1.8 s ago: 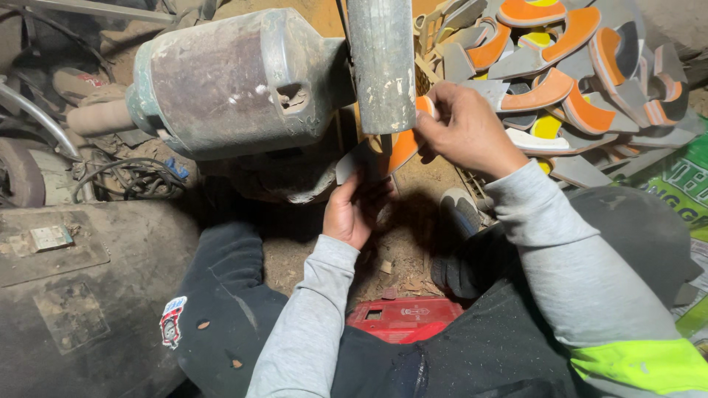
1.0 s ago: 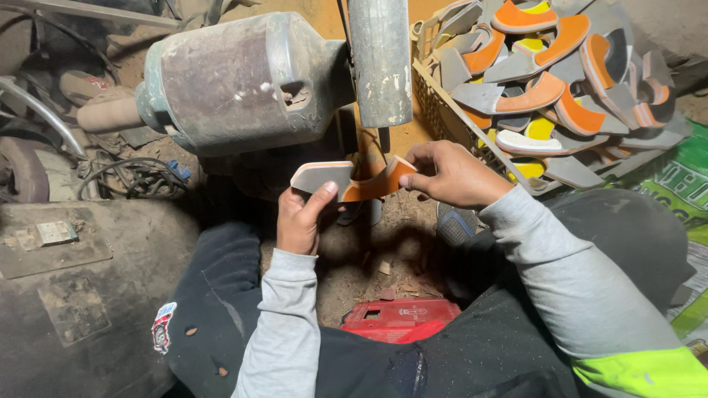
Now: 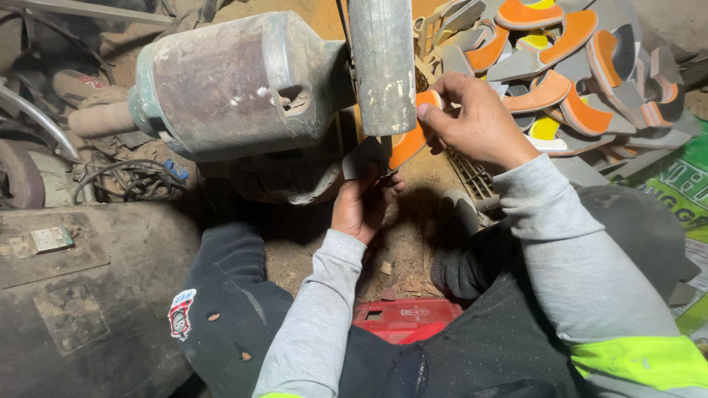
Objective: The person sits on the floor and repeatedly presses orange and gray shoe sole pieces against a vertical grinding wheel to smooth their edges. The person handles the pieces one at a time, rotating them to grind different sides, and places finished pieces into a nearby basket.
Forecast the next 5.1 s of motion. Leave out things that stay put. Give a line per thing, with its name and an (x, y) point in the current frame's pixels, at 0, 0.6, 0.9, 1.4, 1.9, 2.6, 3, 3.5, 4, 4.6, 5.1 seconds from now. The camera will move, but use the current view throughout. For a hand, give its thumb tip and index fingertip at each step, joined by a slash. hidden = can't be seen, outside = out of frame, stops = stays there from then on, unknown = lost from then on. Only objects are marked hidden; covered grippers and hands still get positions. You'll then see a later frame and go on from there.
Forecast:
orange and gray curved sole piece: (398, 153) (374, 176) (360, 191) (388, 166) (401, 154) (391, 158) (376, 177) (364, 192) (400, 154) (400, 154) (385, 167)
left hand: (369, 168)/(380, 161) (341, 181)/(353, 181) (334, 196)/(338, 181) (354, 173)/(363, 164) (369, 173)/(387, 168) (354, 177)/(366, 172) (342, 183)/(353, 180) (339, 192)/(340, 177) (371, 176)/(388, 173) (368, 174)/(387, 170) (353, 179)/(360, 171)
right hand: (419, 109)/(429, 110) (405, 147)/(409, 149) (402, 182)/(402, 177) (427, 136)/(435, 141) (428, 105)/(442, 114) (415, 119)/(431, 128) (405, 146)/(423, 153) (412, 192)/(415, 183) (422, 110)/(433, 114) (421, 105)/(431, 108) (408, 134)/(421, 130)

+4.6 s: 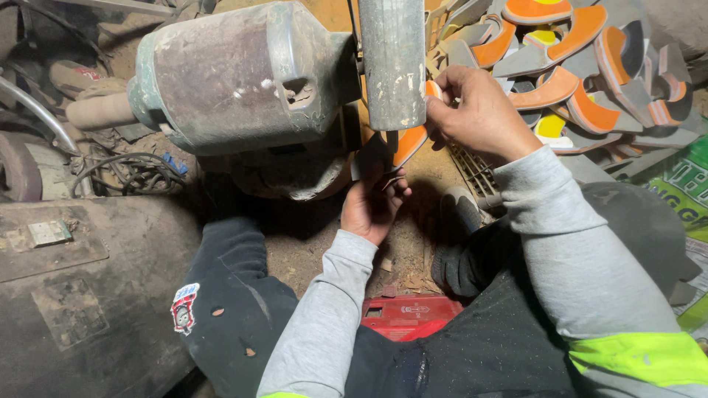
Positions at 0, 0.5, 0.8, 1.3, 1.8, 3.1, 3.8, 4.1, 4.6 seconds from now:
orange and gray curved sole piece: (403, 150) (388, 163) (378, 178) (367, 183) (406, 150) (373, 182) (402, 150) (382, 165) (368, 188)
left hand: (371, 170)/(389, 166) (355, 175)/(362, 167) (348, 181)/(353, 177) (348, 184)/(348, 170) (377, 171)/(389, 164) (350, 194)/(350, 178) (369, 167)/(382, 165) (347, 171)/(347, 180) (349, 211)/(347, 188)
right hand: (425, 100)/(435, 104) (412, 130)/(425, 126) (408, 157)/(427, 153) (420, 181)/(423, 174) (438, 103)/(449, 99) (420, 177)/(421, 166) (430, 107)/(437, 96) (418, 133)/(424, 123) (420, 184)/(417, 172)

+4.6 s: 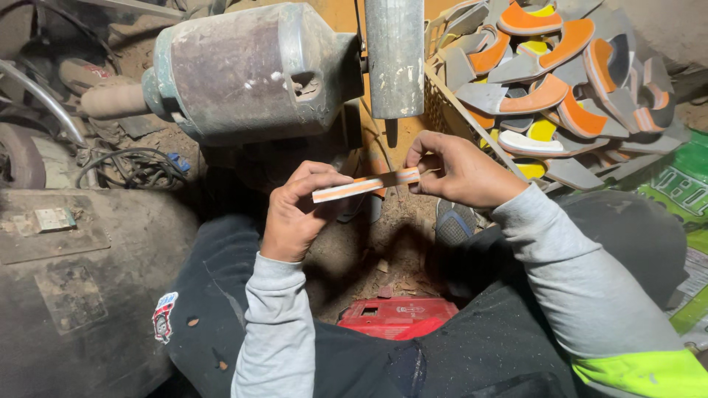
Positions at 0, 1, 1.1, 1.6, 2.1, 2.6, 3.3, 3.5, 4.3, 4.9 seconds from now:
orange and gray curved sole piece: (367, 185) (385, 157) (379, 162) (359, 181) (365, 177) (393, 149) (361, 186) (376, 186) (418, 156) (405, 146)
left hand: (349, 206)/(347, 183) (352, 164)/(355, 152) (347, 164)/(351, 159) (338, 191)/(338, 176) (348, 195)/(349, 177) (357, 161)/(366, 152) (333, 192)/(342, 178) (362, 219)/(356, 192) (394, 195)/(397, 166) (399, 174)/(400, 178)
right hand: (418, 182)/(415, 171) (419, 124)/(424, 117) (414, 134)/(419, 124) (408, 180)/(410, 166) (416, 179)/(418, 160) (430, 113)/(431, 103) (410, 175)/(409, 164) (425, 175)/(427, 159) (433, 152)/(423, 121) (416, 129)/(423, 91)

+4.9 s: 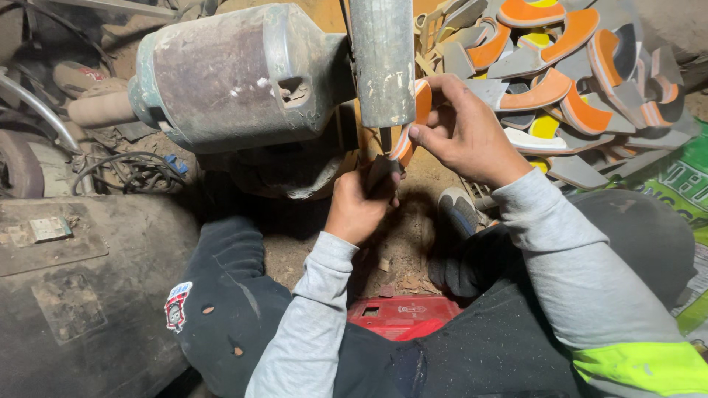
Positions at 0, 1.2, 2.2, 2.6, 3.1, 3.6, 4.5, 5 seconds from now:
orange and gray curved sole piece: (403, 146) (385, 166) (405, 153) (390, 159) (382, 203) (365, 238) (356, 241) (371, 264)
left hand: (396, 175)/(398, 178) (365, 188)/(367, 192) (396, 194)/(391, 172) (366, 193)/(374, 176) (362, 222)/(359, 214) (337, 266)/(325, 221) (332, 263)/(325, 224) (352, 259)/(357, 241)
right hand: (413, 129)/(420, 90) (396, 154)/(406, 129) (416, 145)/(417, 108) (404, 142)/(412, 109) (401, 193)/(407, 171) (411, 243)/(391, 216) (401, 257)/(392, 216) (390, 283)/(401, 264)

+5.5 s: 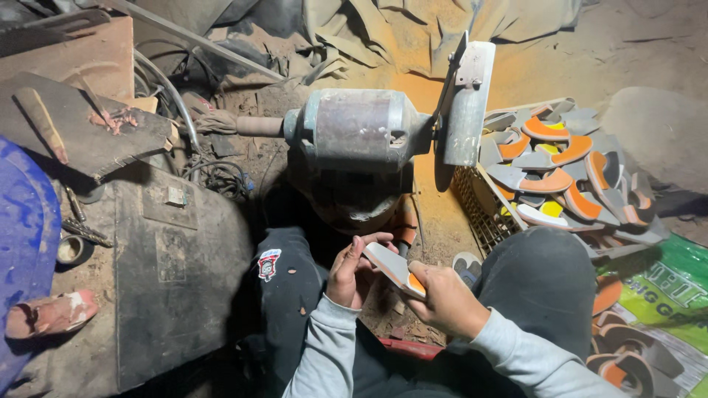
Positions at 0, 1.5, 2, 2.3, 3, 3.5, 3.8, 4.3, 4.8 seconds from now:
orange and gray curved sole piece: (396, 270) hidden (611, 284) stops
orange and gray curved sole piece: (406, 227) (406, 227) (406, 227) (406, 227) (419, 244) (461, 223) (459, 210) (462, 213) (456, 223)
orange and gray curved sole piece: hidden (392, 239) (390, 254) (385, 261) (371, 279) stops
left hand: (356, 239)/(385, 238) (372, 238)/(372, 238) (401, 256)/(378, 248) (393, 269)/(371, 262) (418, 263)/(406, 241) (447, 221)/(433, 212) (443, 235)/(439, 232) (442, 237)/(430, 229) (443, 242)/(440, 226)
right hand: (408, 295)/(417, 281) (618, 256)/(630, 254) (482, 136)/(483, 132) (479, 141)/(480, 139) (460, 153)/(465, 150) (464, 173)/(475, 170) (450, 180)/(455, 190) (461, 195)/(473, 174) (449, 227)/(439, 237)

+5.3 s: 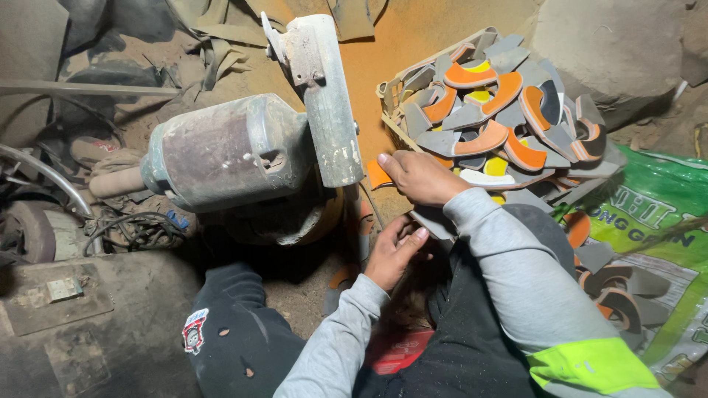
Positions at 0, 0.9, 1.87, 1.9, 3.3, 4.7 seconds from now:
orange and gray curved sole piece: (409, 205) (394, 207) (409, 196) (409, 195) (392, 209) (392, 211)
left hand: (422, 232)/(424, 218) (422, 230)/(426, 230) (414, 250)/(433, 237) (412, 251)/(432, 236) (409, 243)/(395, 216) (414, 244)/(401, 220)
right hand: (383, 157)/(401, 175) (371, 159)/(388, 168) (404, 143)/(425, 173) (403, 143)/(424, 173) (389, 173)/(386, 175) (388, 172)/(388, 179)

